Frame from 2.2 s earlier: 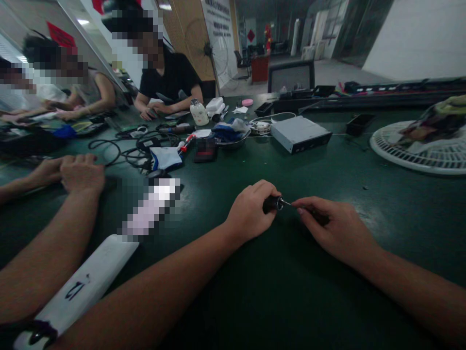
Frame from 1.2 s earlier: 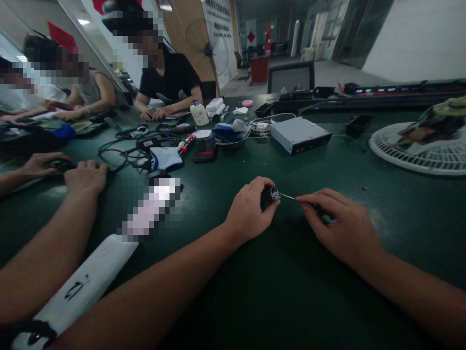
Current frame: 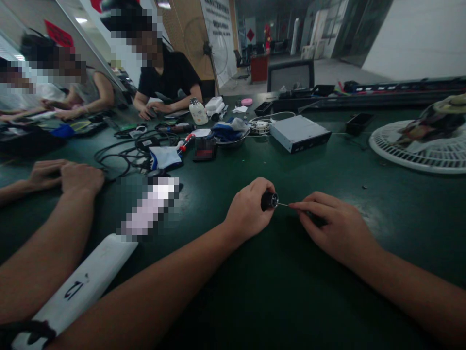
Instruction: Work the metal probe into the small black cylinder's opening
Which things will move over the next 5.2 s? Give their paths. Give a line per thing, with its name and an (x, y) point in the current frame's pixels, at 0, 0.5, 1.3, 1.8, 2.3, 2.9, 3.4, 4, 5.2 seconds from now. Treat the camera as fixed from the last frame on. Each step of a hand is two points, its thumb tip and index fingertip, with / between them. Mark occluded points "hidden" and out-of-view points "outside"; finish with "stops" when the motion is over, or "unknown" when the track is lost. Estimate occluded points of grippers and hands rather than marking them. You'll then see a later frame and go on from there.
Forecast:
small black cylinder: (269, 200) (270, 203) (271, 200) (276, 206) (283, 209) (283, 207) (281, 209) (281, 212) (282, 207)
thin metal probe with dark handle: (302, 210) (301, 211) (300, 209) (300, 220) (314, 208) (315, 208) (315, 209) (311, 214) (310, 211)
small round metal insert: hidden hidden (280, 212) (287, 210) (294, 208) (293, 206) (292, 209) hidden hidden
left hand: (271, 204)/(274, 196) (270, 203)/(276, 201) (270, 203)/(279, 195) (280, 212)/(281, 201) (290, 218)/(293, 201) (293, 220)/(293, 199) (290, 220)/(293, 203) (292, 223)/(293, 206) (288, 216)/(291, 203)
right hand: (302, 213)/(290, 207) (300, 214)/(290, 209) (298, 217)/(289, 209) (293, 222)/(290, 218) (300, 208)/(294, 204) (300, 210)/(294, 208) (297, 213)/(292, 209) (298, 213)/(296, 214) (298, 213)/(299, 202)

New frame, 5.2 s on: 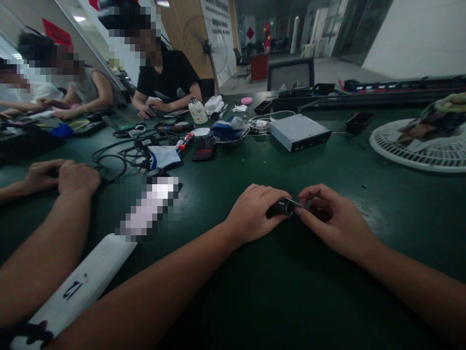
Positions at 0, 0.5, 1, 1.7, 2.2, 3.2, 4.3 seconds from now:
small black cylinder: (282, 206) (267, 199) (269, 202) stops
left hand: (288, 215)/(291, 202) (270, 201)/(273, 195) (270, 204)/(275, 199) stops
right hand: (298, 212)/(299, 201) (301, 214)/(291, 209) (300, 218)/(288, 213) (299, 218)/(288, 213) (301, 213)/(292, 209) stops

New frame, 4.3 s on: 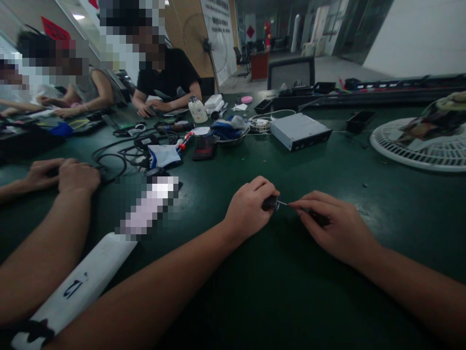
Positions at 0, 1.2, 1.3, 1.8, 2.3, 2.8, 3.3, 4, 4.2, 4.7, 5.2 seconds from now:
small black cylinder: (270, 203) (271, 203) (270, 204) (271, 203) (271, 203) (272, 203) (272, 202) (268, 195) (271, 195) (277, 201) (282, 210)
thin metal probe with dark handle: (302, 209) (302, 213) (303, 209) (303, 211) (304, 211) (303, 212) (302, 213) (300, 208) (308, 200) (314, 195) (308, 205)
small round metal insert: hidden hidden hidden hidden hidden hidden hidden hidden hidden (299, 196) (292, 210)
left hand: (271, 203)/(277, 198) (271, 203)/(277, 199) (271, 203)/(277, 198) (271, 204)/(277, 198) (272, 203)/(277, 197) (271, 203)/(281, 196) (272, 203)/(281, 196) (274, 197)/(277, 185) (278, 198)/(279, 183) (285, 209)/(281, 191) (290, 221)/(285, 206)
right hand: (303, 214)/(289, 208) (300, 216)/(289, 213) (302, 213)/(292, 208) (301, 215)/(292, 211) (302, 214)/(292, 210) (301, 216)/(290, 212) (300, 218)/(288, 211) (294, 213)/(294, 211) (301, 203)/(297, 200) (300, 199)/(303, 193) (298, 214)/(295, 210)

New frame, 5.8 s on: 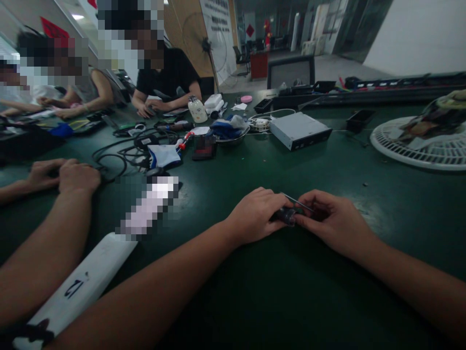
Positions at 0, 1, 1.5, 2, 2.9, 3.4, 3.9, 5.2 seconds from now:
small black cylinder: (284, 215) (268, 200) (270, 202) (269, 202) (269, 203) (271, 204) (270, 203) (268, 201)
thin metal probe with dark handle: (307, 208) (302, 212) (303, 209) (304, 208) (301, 215) stops
left hand: (291, 225)/(291, 211) (273, 204)/(271, 196) (273, 206)/(271, 198) (273, 205)/(271, 198) (270, 205)/(271, 200) stops
right hand: (292, 219)/(295, 212) (299, 217)/(288, 211) (300, 215)/(291, 208) (301, 214)/(294, 209) (299, 220)/(288, 213) stops

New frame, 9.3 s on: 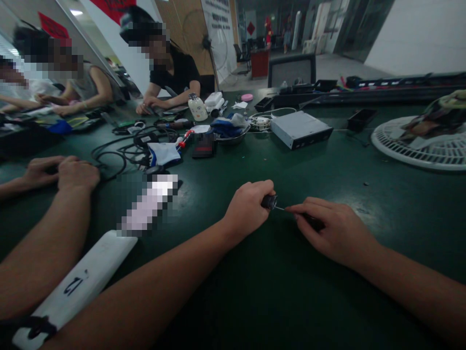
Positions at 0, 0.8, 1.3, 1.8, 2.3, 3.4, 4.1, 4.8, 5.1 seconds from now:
small black cylinder: (269, 202) (262, 192) (262, 189) (270, 186) (269, 184) (275, 192) (279, 200) (284, 207) (285, 208)
thin metal probe with dark handle: (301, 214) (299, 207) (300, 210) (307, 210) (297, 216) (313, 199) (315, 197) (308, 204) (307, 207)
small round metal insert: hidden (287, 219) (287, 219) (287, 219) hidden (295, 200) (294, 203) (290, 207) (291, 209)
left hand: (268, 201)/(272, 202) (265, 195)/(265, 190) (270, 191)/(267, 185) (277, 191)/(280, 172) (276, 189)/(278, 171) (277, 195)/(285, 176) (277, 202)/(291, 185) (280, 208)/(298, 195) (283, 209)/(299, 195)
right hand: (300, 219)/(287, 211) (289, 227)/(292, 217) (296, 219)/(292, 217) (298, 212)/(289, 213) (290, 222)/(283, 210) (297, 205)/(293, 199) (298, 209)/(296, 200) (299, 212)/(293, 206) (299, 212)/(295, 209)

